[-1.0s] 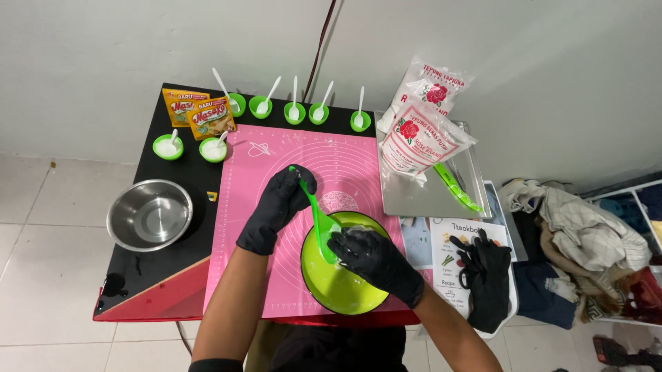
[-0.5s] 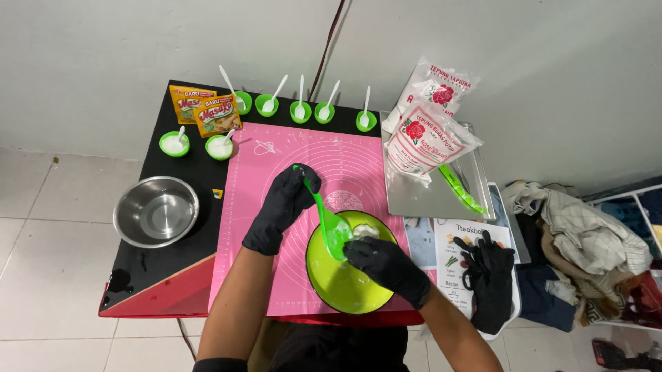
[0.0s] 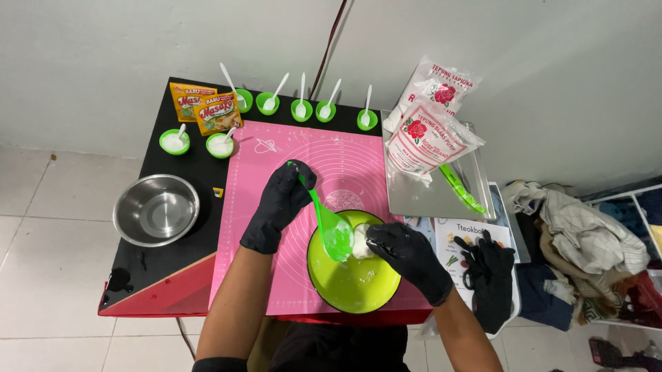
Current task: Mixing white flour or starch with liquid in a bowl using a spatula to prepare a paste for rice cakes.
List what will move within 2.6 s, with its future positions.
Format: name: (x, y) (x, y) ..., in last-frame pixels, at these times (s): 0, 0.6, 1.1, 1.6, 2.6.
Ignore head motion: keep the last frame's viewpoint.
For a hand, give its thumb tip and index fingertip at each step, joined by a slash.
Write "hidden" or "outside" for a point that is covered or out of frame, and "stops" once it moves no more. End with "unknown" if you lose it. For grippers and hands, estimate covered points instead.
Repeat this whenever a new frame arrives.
right hand: (368, 246)/(368, 239) (355, 265)/(359, 224) (362, 263)/(362, 227) (351, 257)/(345, 248) (360, 261)/(343, 256)

